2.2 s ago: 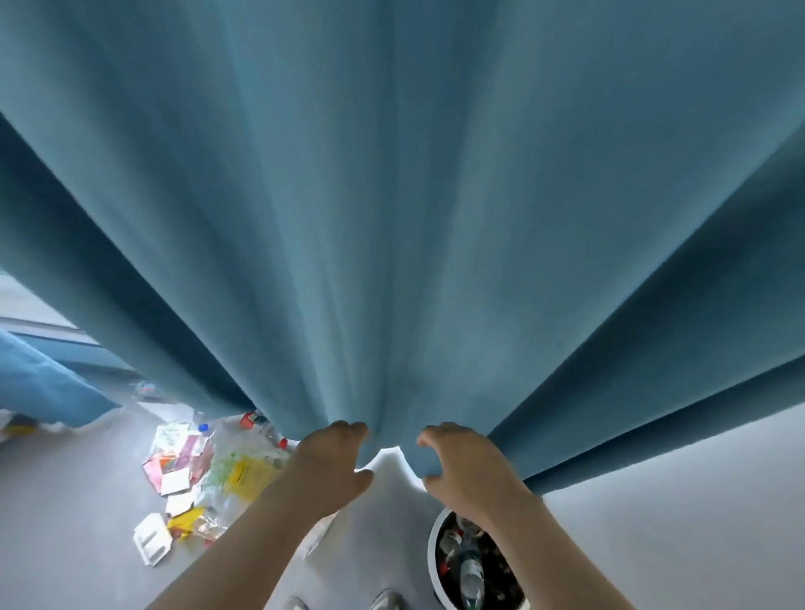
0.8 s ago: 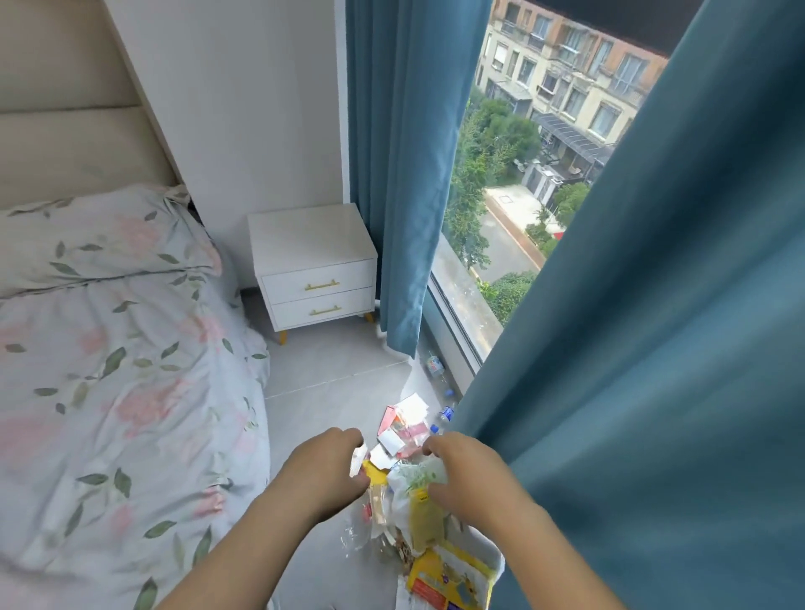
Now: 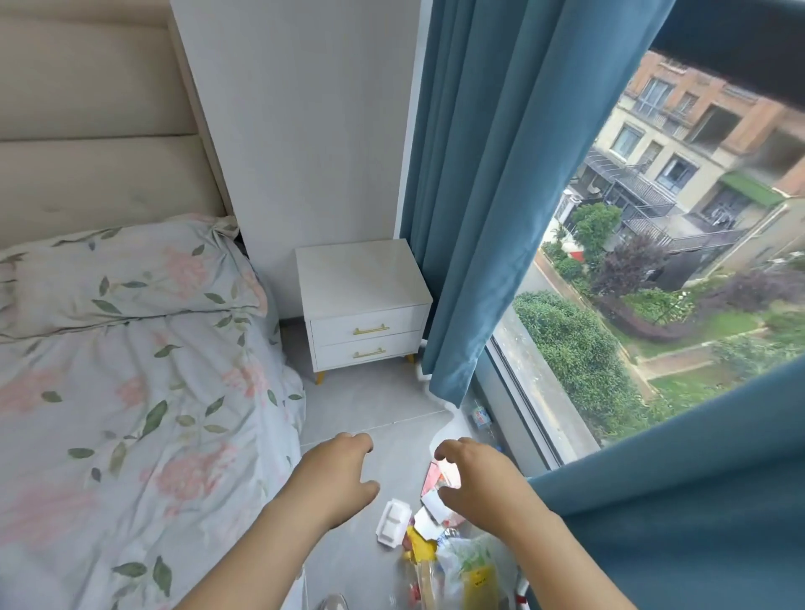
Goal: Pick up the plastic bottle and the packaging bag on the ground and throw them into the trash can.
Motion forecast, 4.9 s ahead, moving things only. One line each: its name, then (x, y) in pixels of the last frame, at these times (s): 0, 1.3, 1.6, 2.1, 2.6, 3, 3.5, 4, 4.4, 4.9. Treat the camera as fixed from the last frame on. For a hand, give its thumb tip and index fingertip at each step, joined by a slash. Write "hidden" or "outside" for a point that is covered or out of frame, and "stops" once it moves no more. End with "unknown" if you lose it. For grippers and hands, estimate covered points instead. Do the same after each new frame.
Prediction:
pink plastic packaging bag with white cards: (443, 479) (443, 479) (443, 479) (443, 479) (443, 479) (443, 479) (443, 479) (443, 479) (467, 500) (459, 485)
left hand: (378, 470)/(374, 440) (429, 252)/(428, 251) (452, 253)/(452, 253) (484, 300)/(501, 306) (499, 341)/(511, 346) (492, 380)/(500, 382) (487, 424)/(492, 423) (473, 447)/(485, 451) (460, 447)/(470, 451) (460, 445)/(470, 448)
right hand: (443, 480)/(431, 445) (462, 288)/(463, 278) (469, 296)/(481, 293) (488, 341)/(503, 345) (506, 386)/(520, 392) (497, 422)/(505, 428) (488, 462)/(496, 466) (472, 485)/(485, 490) (459, 495)/(484, 513) (458, 481)/(483, 504)

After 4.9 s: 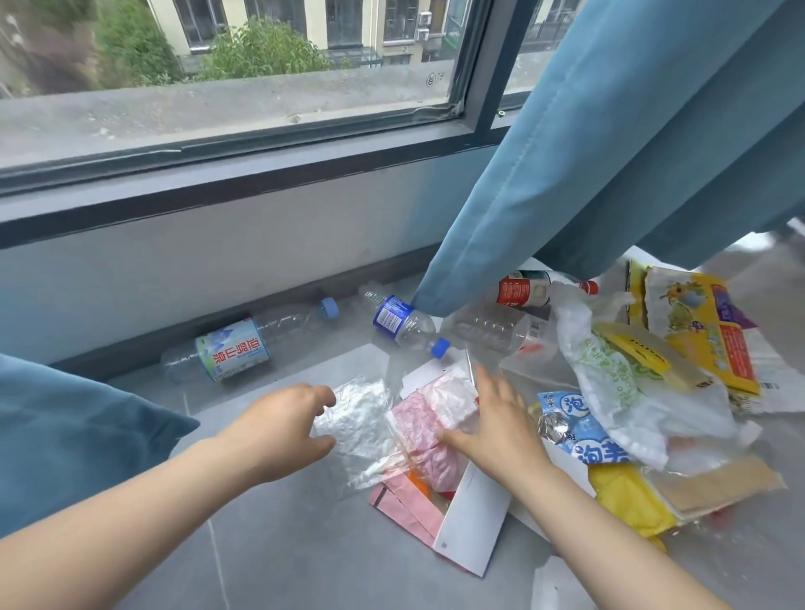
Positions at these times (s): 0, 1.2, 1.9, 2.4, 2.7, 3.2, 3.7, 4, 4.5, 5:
pink plastic packaging bag with white cards: (435, 424) (435, 392) (428, 472) (396, 465) (388, 473) (393, 476) (426, 366) (408, 382) (416, 381) (418, 373)
clear water bottle with light blue cap: (247, 345) (247, 345) (247, 345) (247, 345) (247, 345) (247, 345) (247, 345) (247, 345) (247, 345) (253, 321)
left hand: (339, 426)/(341, 394) (316, 408)/(319, 382) (326, 415)/(328, 388) (323, 409)/(323, 382) (314, 407)/(313, 381) (317, 407)/(316, 381) (315, 406)/(317, 380) (308, 408)/(310, 382) (305, 405)/(308, 382) (279, 350)/(279, 315)
right hand: (437, 428)/(478, 358) (437, 385)/(445, 372) (440, 503)/(461, 400) (410, 482)/(419, 397) (385, 505)/(421, 404) (400, 496)/(420, 437) (416, 382)/(447, 349) (404, 401)/(444, 349) (410, 399)/(450, 367) (410, 386)/(447, 344)

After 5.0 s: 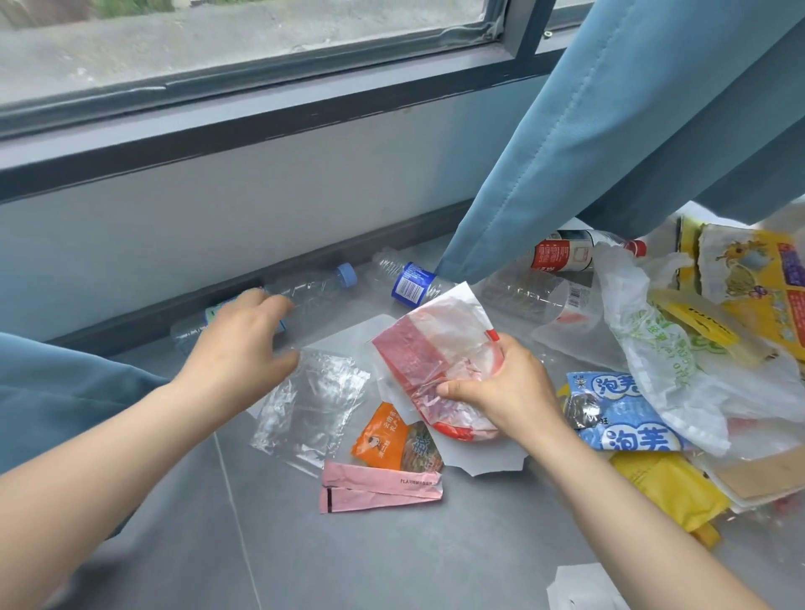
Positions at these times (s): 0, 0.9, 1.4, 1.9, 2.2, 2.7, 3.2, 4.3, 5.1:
pink plastic packaging bag with white cards: (443, 365) (492, 353) (599, 300) hidden hidden hidden hidden hidden hidden
clear water bottle with light blue cap: (263, 313) (343, 342) (397, 267) hidden hidden hidden hidden hidden hidden
left hand: (292, 346)/(290, 306) (369, 346)/(337, 303) (430, 265)/(392, 206) unknown
right hand: (436, 386)/(476, 336) (481, 376)/(519, 332) (587, 316)/(642, 282) unknown

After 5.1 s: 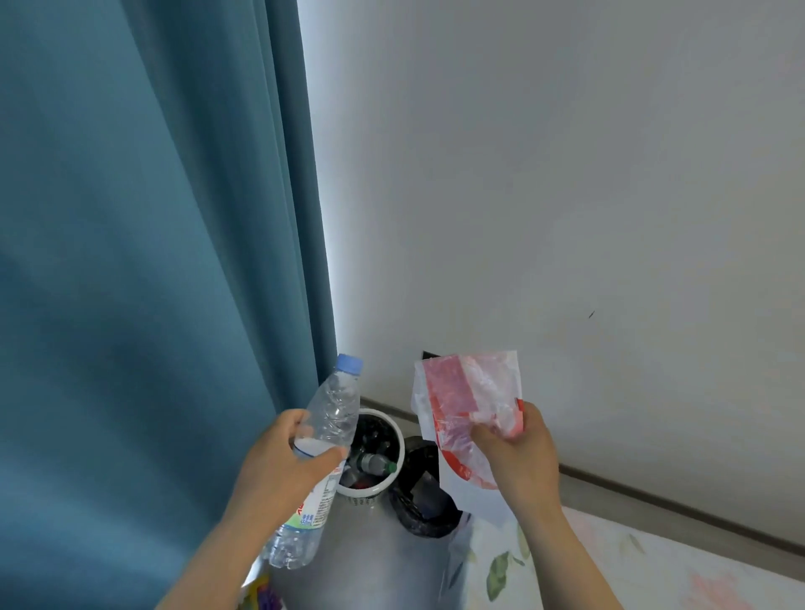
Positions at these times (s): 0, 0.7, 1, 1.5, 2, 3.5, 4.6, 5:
pink plastic packaging bag with white cards: (470, 416) (427, 348) (420, 363) (420, 399) (421, 429) (425, 461) (408, 436) (408, 436)
clear water bottle with light blue cap: (317, 462) (331, 387) (333, 395) (342, 443) (344, 474) (358, 452) stops
left hand: (347, 448)/(321, 422) (342, 360)/(325, 341) (343, 370)/(328, 355) (355, 413)/(341, 402) (365, 437)/(350, 426) (394, 459)/(392, 456) (386, 417)/(382, 413) (345, 368)/(342, 364)
right hand: (473, 426)/(493, 416) (427, 348)/(441, 346) (422, 362)/(433, 358) (422, 397)/(434, 396) (426, 427)/(433, 425) (435, 464)/(442, 455) (430, 414)/(428, 409) (381, 357)/(376, 351)

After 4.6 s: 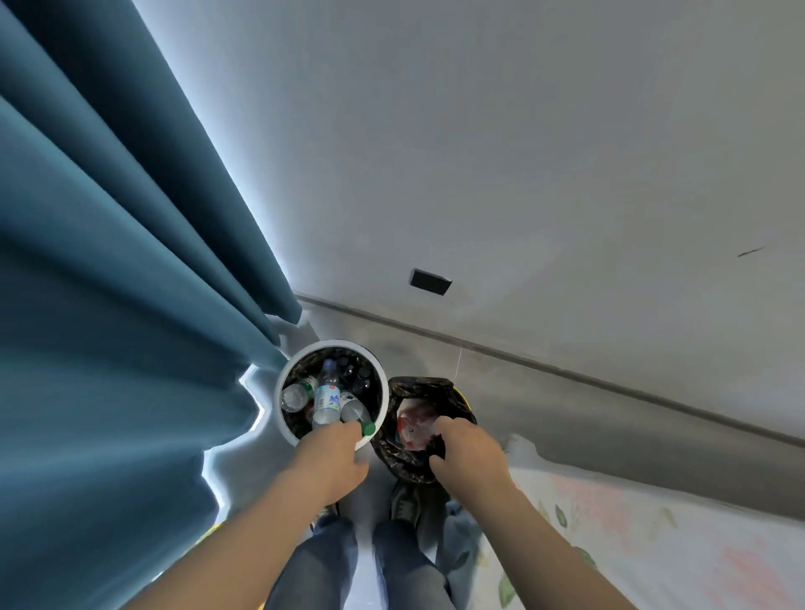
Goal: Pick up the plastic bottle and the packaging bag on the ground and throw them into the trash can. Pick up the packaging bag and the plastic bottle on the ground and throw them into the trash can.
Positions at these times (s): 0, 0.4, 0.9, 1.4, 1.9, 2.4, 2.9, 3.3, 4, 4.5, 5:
left hand: (364, 456)/(356, 437) (265, 454)/(261, 424) (19, 538)/outside outside unknown
right hand: (441, 448)/(434, 427) (346, 429)/(336, 396) (122, 423)/(69, 415) outside unknown

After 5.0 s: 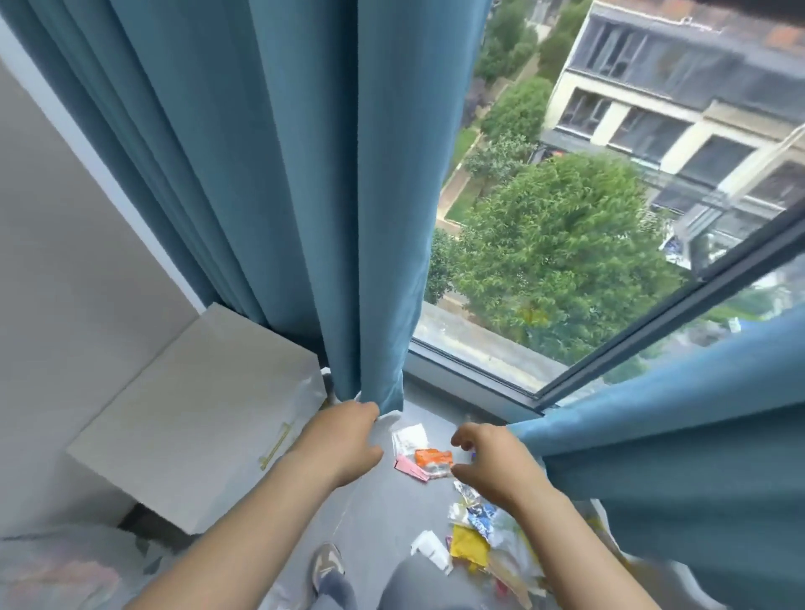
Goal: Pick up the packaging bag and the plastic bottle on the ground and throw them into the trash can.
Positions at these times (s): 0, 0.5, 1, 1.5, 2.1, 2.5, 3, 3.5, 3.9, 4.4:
orange and clear snack packet: (434, 462) (434, 462) (434, 462) (434, 462) (434, 462) (434, 462) (443, 452) (451, 423) (415, 458) (415, 463)
left hand: (376, 435)/(373, 418) (462, 397)/(461, 386) (441, 397)/(442, 391) (428, 414)/(430, 409) (437, 429)/(441, 425) (437, 444)/(441, 434) (444, 444)/(444, 439) (448, 424)/(448, 421) (416, 452)/(414, 445) (416, 453)/(422, 445)
right hand: (460, 461)/(450, 436) (519, 434)/(511, 414) (491, 436)/(488, 428) (465, 446)/(466, 439) (454, 446)/(457, 438) (456, 456)/(459, 448) (457, 458)/(461, 450) (459, 463)/(464, 454) (458, 462)/(463, 453) (461, 453)/(466, 444)

